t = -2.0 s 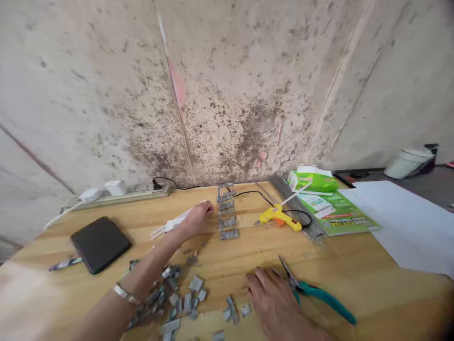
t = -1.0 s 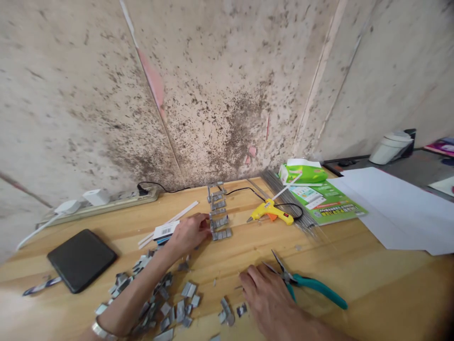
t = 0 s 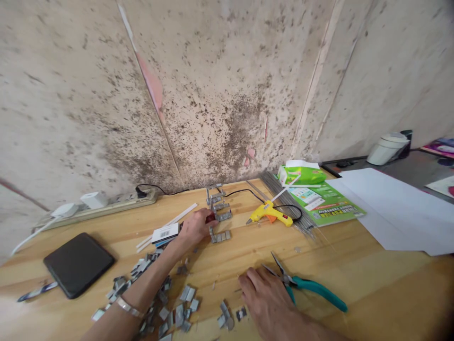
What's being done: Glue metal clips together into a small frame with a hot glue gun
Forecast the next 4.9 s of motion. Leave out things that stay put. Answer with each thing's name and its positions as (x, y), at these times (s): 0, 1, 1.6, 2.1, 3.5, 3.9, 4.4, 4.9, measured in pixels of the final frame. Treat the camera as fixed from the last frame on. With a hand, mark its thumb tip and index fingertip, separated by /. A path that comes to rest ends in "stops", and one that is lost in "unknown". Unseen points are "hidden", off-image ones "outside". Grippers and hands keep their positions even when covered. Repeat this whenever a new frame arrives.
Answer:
glued metal clip assembly: (221, 237) (222, 237) (224, 231) (226, 226) stops
left hand: (215, 221)/(214, 222) (211, 244)/(209, 242) (216, 235)/(213, 237) (217, 231)/(215, 232) (209, 262)/(213, 264) (211, 286)/(219, 286) (218, 299)/(224, 300) (220, 311)/(227, 315)
right hand: (249, 297)/(243, 289) (250, 293)/(242, 286) (250, 295)/(242, 285) (250, 295)/(242, 285) (250, 293)/(243, 292) (250, 292)/(244, 291) (258, 280)/(252, 284) (252, 296)/(249, 293)

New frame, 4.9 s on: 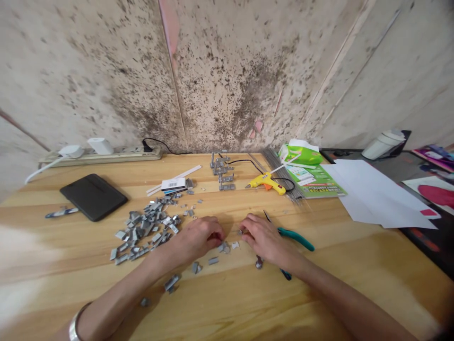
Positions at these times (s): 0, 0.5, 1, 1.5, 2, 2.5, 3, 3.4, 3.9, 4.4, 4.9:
teal-handled pliers: (283, 234) (283, 234) (283, 234) (283, 234) (283, 234) (279, 238) (277, 238) (286, 234) (294, 227) (286, 221) (286, 221)
left hand: (219, 241)/(224, 244) (228, 237)/(231, 239) (235, 237)/(235, 240) (236, 247)/(240, 254) (234, 239)/(237, 246) (234, 238)/(237, 244) (235, 238)/(237, 245) (234, 238)/(236, 244) (236, 239)/(237, 245) (216, 218)/(220, 221) (190, 227)/(198, 224)
right hand: (244, 236)/(242, 234) (251, 237)/(245, 238) (251, 244)/(245, 233) (256, 226)/(254, 228) (259, 225)/(256, 224) (265, 224)/(268, 220) (266, 222)/(269, 218) (273, 213)/(272, 213) (267, 213)/(269, 211) (258, 221)/(257, 223) (251, 226)/(250, 224)

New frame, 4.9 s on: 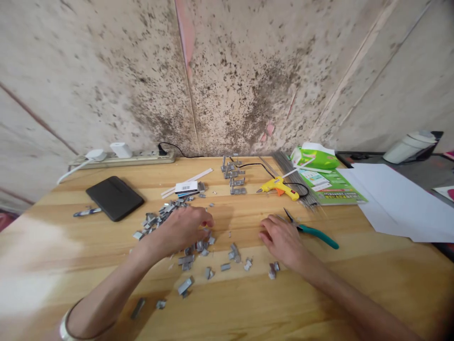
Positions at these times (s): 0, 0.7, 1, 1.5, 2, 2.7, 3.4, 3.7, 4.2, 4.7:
long gray metal clip strip: hidden hidden (204, 251) (209, 248) (243, 211) (249, 223) (244, 235) stops
short gray metal clip strip: (226, 267) (226, 267) (226, 267) (226, 267) (226, 267) (226, 267) (226, 267) (224, 266) (242, 246) (256, 231)
left hand: (202, 230)/(210, 228) (197, 245)/(199, 251) (188, 248)/(195, 248) (207, 248)/(213, 248) (247, 214)/(246, 212) (248, 226)/(248, 225) (238, 223)/(242, 223) (240, 225)/(244, 226) (237, 232)/(239, 230) (237, 232)/(240, 231)
right hand: (263, 232)/(262, 230) (260, 239)/(258, 238) (260, 240)/(257, 239) (259, 241)/(255, 237) (250, 214)/(246, 213) (253, 228)/(249, 224) (240, 256)/(235, 263) (229, 270)/(227, 275) (257, 227)/(254, 230) (262, 232)/(258, 229)

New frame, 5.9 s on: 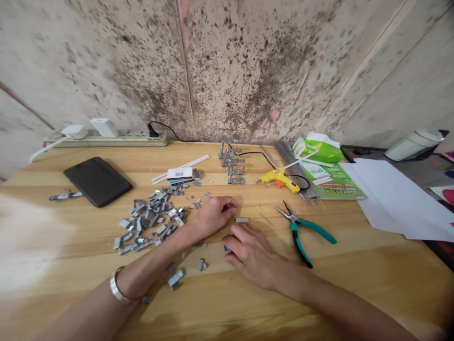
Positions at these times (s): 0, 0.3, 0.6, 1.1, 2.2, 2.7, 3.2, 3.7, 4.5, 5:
curved bunch of metal clips: (228, 248) (228, 242) (243, 220) (249, 223) (246, 273) stops
small square metal clip piece: hidden hidden hidden (258, 206) (254, 209) (251, 214) (258, 210) (249, 215) stops
left hand: (233, 209)/(239, 209) (235, 208)/(239, 208) (243, 203)/(244, 214) (252, 225)/(248, 221) (255, 215)/(251, 221) (243, 218)/(245, 227) (240, 217)/(239, 211) (237, 215)/(237, 215) stops
right hand: (228, 254)/(227, 251) (233, 244)/(227, 241) (249, 219)/(244, 216) (259, 209)/(256, 205) (255, 212)/(254, 208) (253, 217)/(251, 214) (259, 214)/(255, 211) (250, 219)/(248, 215) stops

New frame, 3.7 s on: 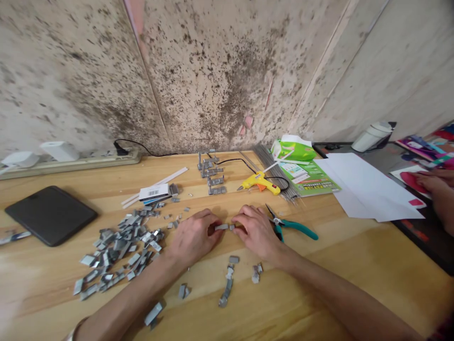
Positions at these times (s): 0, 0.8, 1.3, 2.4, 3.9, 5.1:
long gray metal clip strip: (222, 227) (226, 228) (226, 228) (225, 215) (218, 207) (224, 223)
left hand: (220, 228)/(221, 227) (220, 230)/(222, 231) (220, 229)/(223, 230) (225, 218)/(225, 218) (216, 215)/(217, 206) (221, 225)/(228, 223)
right hand: (234, 230)/(232, 226) (234, 228)/(232, 228) (234, 228)/(231, 228) (273, 181)/(274, 184) (259, 185)/(264, 182) (261, 189)/(266, 182)

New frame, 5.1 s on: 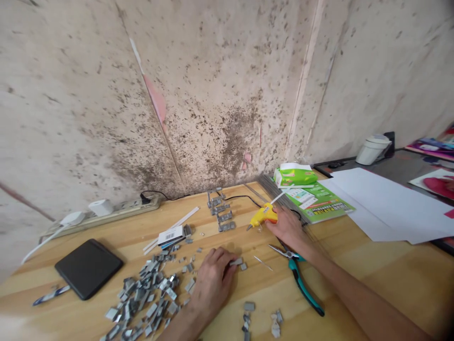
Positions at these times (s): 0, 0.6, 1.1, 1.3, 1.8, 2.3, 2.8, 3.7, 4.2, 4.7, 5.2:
yellow hot glue gun: (265, 215) (264, 215) (264, 213) (261, 211) (252, 217) (250, 218) (249, 219) (248, 220) (247, 221) (256, 214) (256, 225)
long gray metal clip strip: (236, 261) (238, 263) (237, 263) (234, 253) (225, 239) (227, 236) (227, 237) (225, 239) (223, 242) (230, 252) (236, 263)
left hand: (234, 264)/(240, 261) (234, 266)/(241, 262) (232, 265)/(239, 262) (230, 257)/(234, 256) (225, 246)/(227, 239) (226, 247)/(226, 242) (225, 247)/(226, 241) (228, 250)/(225, 244) (226, 249)/(223, 243) (233, 256)/(232, 255) (235, 267)/(239, 263)
right hand: (269, 220)/(274, 212) (266, 221)/(271, 214) (267, 219)/(274, 213) (263, 218)/(270, 211) (255, 224)/(260, 219) (254, 227)/(258, 220) (253, 228)/(257, 220) (252, 230)/(257, 220) (252, 229)/(257, 223) (258, 222)/(263, 215) (262, 231)/(264, 222)

